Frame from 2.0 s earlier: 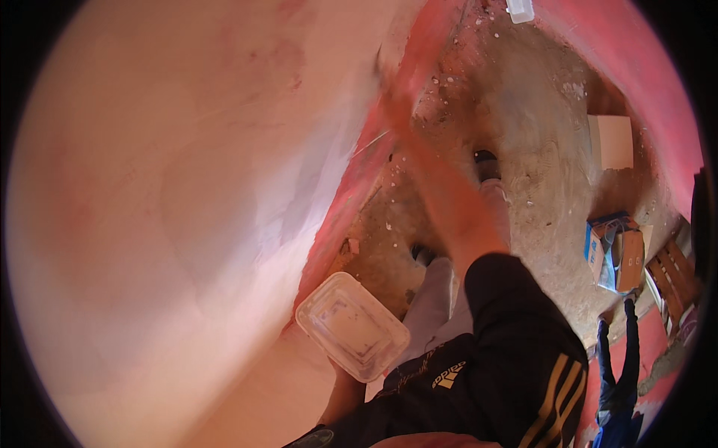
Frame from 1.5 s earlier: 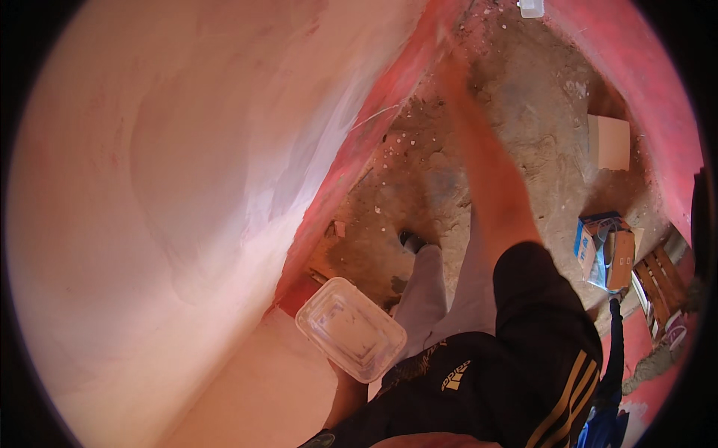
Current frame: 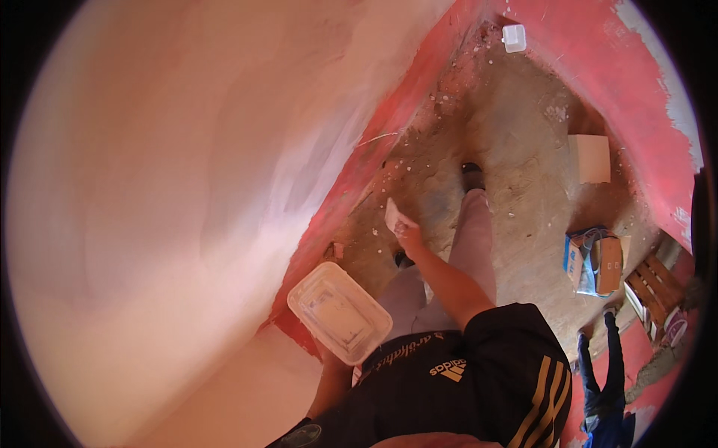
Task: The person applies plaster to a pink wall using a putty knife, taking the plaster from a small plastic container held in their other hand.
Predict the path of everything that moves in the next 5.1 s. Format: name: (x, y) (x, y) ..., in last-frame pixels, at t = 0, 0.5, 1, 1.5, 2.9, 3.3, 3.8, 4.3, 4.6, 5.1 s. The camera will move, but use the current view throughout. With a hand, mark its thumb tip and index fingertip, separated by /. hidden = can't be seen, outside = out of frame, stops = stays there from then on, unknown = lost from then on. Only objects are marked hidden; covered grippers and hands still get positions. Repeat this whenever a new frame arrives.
clear plastic plaster container: hidden (325, 305) (345, 313) (375, 376) (327, 404) (312, 386) (269, 366) (279, 378) (279, 378) (262, 375)
wide putty knife: (394, 218) (436, 176) (436, 180) (422, 342) (351, 444) (283, 394) (229, 381) (257, 392) (264, 407) (268, 410)
right hand: (390, 224)/(388, 219) (480, 175)/(462, 166) (470, 178)/(449, 159) (434, 349)/(426, 324) (360, 444)/(334, 440) (289, 399)/(258, 382) (231, 389)/(206, 369) (265, 397)/(243, 384) (267, 410)/(248, 399) (273, 411)/(255, 405)

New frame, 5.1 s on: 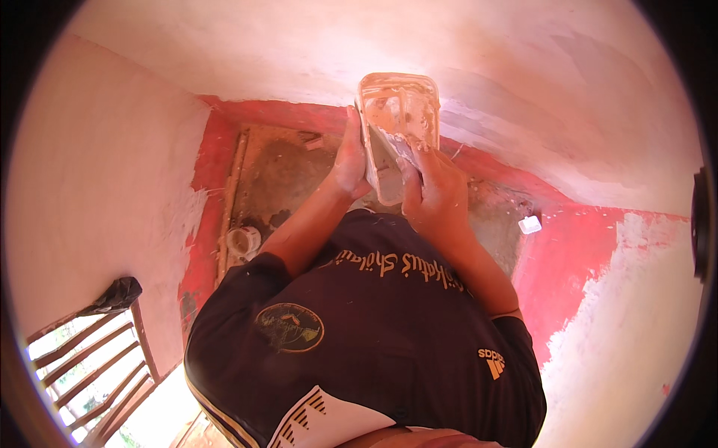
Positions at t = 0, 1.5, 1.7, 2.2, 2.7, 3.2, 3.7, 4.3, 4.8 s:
clear plastic plaster container: (398, 125) (381, 136) (382, 143) (374, 141) (355, 138) (284, 130) (294, 133) (317, 125) (296, 126)
wide putty knife: (393, 148) (409, 142) (483, 161) (535, 158) (547, 151) (443, 131) (442, 108) (413, 98) (422, 93)
left hand: (344, 106)/(397, 101) (333, 117)/(382, 107) (336, 126)/(378, 114) (335, 128)/(363, 113) (311, 122)/(341, 110) (250, 117)/(281, 108) (265, 113)/(292, 112) (293, 101)/(316, 102) (273, 105)/(296, 105)
right hand: (411, 159)/(407, 131) (421, 156)/(430, 127) (497, 174)/(504, 161) (534, 168)/(535, 163) (542, 154)/(538, 149) (449, 124)/(456, 119) (441, 117)/(456, 114) (414, 113)/(431, 106) (423, 104)/(434, 98)

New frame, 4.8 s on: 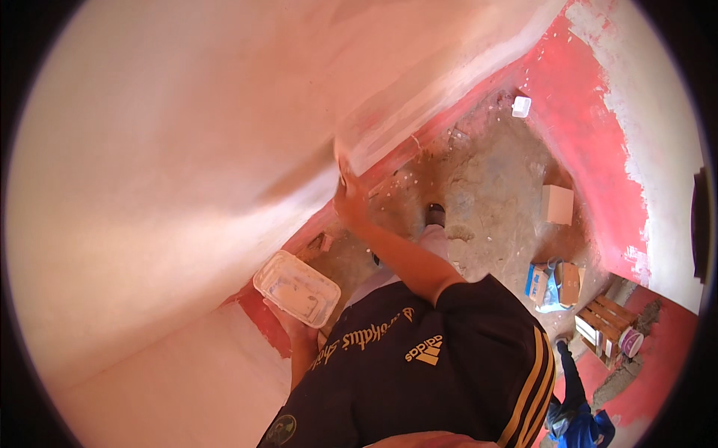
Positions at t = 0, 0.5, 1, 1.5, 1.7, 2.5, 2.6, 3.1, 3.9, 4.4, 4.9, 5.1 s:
clear plastic plaster container: (297, 288) (294, 289) (284, 305) (290, 296) (297, 288) (294, 286) (295, 292) (282, 307) stops
wide putty knife: (341, 159) (384, 110) (465, 61) (461, 83) (407, 87) (368, 161) (408, 142) (395, 147) (335, 161) (343, 136) (383, 99) (301, 188)
left hand: (268, 295)/(281, 274) (261, 298)/(275, 275) (272, 300)/(273, 291) (263, 299)/(276, 281) (264, 290)/(280, 268) (269, 285)/(279, 269) (269, 291)/(279, 275) (260, 307)/(269, 291) (264, 302)/(269, 289) (257, 307)/(270, 291) stops
right hand: (352, 167)/(353, 149) (382, 130)/(385, 116) (452, 78)/(462, 59) (448, 97)/(450, 84) (403, 105)/(411, 87) (372, 166)/(374, 149) (394, 145)/(403, 129) (381, 152)/(388, 140) (335, 175)/(339, 158) (341, 158)/(347, 140) (355, 142)/(366, 124) (305, 204)/(301, 189)

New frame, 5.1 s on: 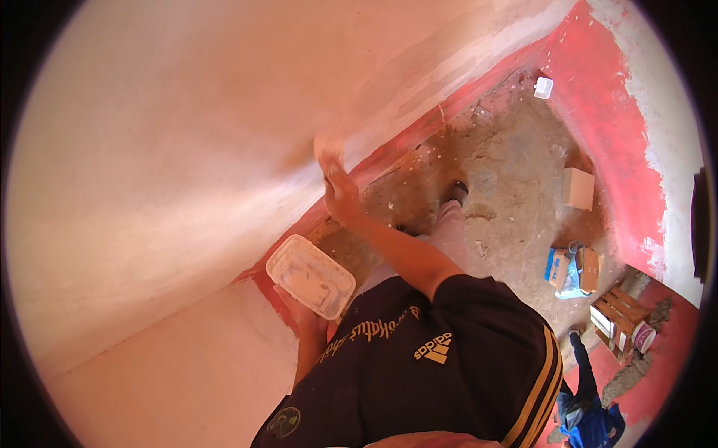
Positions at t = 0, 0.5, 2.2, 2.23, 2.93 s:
clear plastic plaster container: (311, 277) (311, 282) (421, 161) (430, 157) (476, 145)
wide putty knife: (329, 153) (405, 91) (489, 108) (494, 104) (503, 116)
left hand: (278, 284)/(294, 262) (287, 280)/(294, 264) (363, 191)/(394, 133) (372, 186)/(399, 129) (419, 175)/(437, 96)
right hand: (333, 170)/(329, 154) (394, 106)/(407, 90) (512, 104)/(497, 49) (515, 96)/(500, 43) (527, 116)/(491, 81)

